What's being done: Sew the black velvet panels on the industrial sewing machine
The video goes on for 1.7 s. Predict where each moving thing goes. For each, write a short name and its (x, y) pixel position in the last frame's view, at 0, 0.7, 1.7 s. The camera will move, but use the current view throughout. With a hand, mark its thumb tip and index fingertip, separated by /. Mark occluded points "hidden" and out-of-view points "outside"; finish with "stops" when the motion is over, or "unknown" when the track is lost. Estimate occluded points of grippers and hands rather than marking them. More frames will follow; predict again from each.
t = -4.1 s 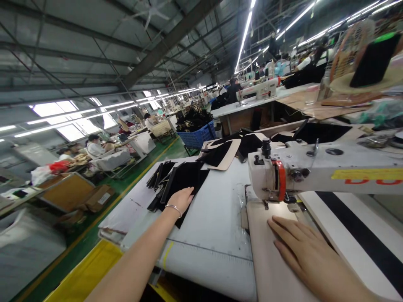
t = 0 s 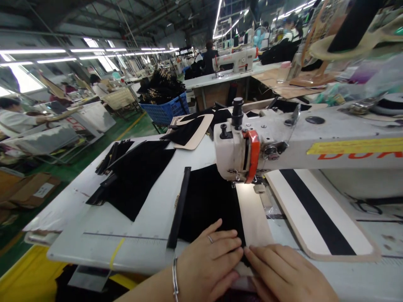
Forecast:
beige panel: (252, 214) (247, 197) (241, 189)
black velvet panel with zipper: (207, 206) (203, 177) (202, 159)
left hand: (238, 275)/(248, 255) (232, 220)/(238, 217) (227, 187)/(233, 188)
right hand: (260, 269)/(245, 253) (248, 229)/(239, 216) (242, 204)/(236, 191)

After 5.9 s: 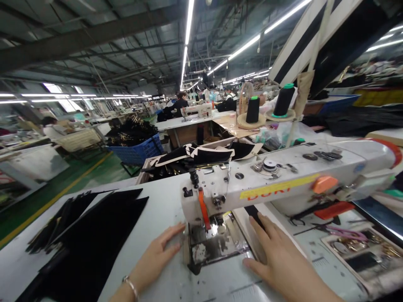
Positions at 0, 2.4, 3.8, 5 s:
beige panel with black and white stripes: (255, 225) (217, 281) (229, 299) outside
black velvet panel with zipper: (94, 247) (94, 247) outside outside
left hand: (181, 240)/(186, 224) (171, 237)/(178, 228) (140, 235)/(144, 234) (204, 239)/(207, 236)
right hand: (250, 255)/(247, 224) (239, 295)/(226, 272) (217, 256)/(208, 240) (215, 261)/(209, 239)

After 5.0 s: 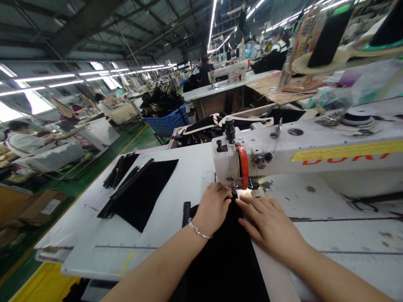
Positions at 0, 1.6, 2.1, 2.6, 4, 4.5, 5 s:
beige panel with black and white stripes: (268, 260) hidden hidden (255, 219) (245, 193) stops
black velvet panel with zipper: (224, 260) (214, 240) (219, 246) (210, 213) (205, 168) stops
left hand: (231, 200)/(234, 198) outside (241, 241)/(247, 218) (244, 275)/(253, 263) (230, 199)/(237, 198) (228, 194)/(234, 195) (228, 195)/(235, 197)

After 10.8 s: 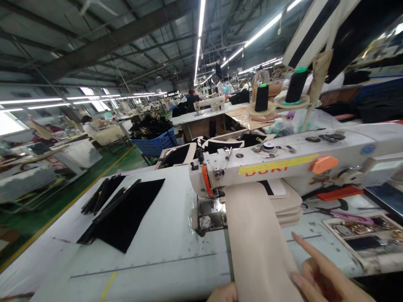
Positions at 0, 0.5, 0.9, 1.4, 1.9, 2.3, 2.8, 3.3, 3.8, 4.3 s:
black velvet panel with zipper: (125, 214) (125, 214) (125, 214) (125, 214) (129, 206) (127, 212) (171, 264) (159, 260) (196, 257) (198, 255)
beige panel: (258, 247) (226, 260) (225, 254) (222, 252) (220, 244) (221, 249) (223, 254) (224, 254) (233, 258) (235, 258)
left hand: outside/(259, 296) (207, 239)/(212, 231) (213, 226)/(219, 215) (213, 224)/(220, 214) (140, 220)/(140, 211) (130, 208)/(135, 202) (183, 213)/(181, 209) (166, 208)/(169, 206) (208, 209)/(208, 209) (209, 210)/(211, 209)

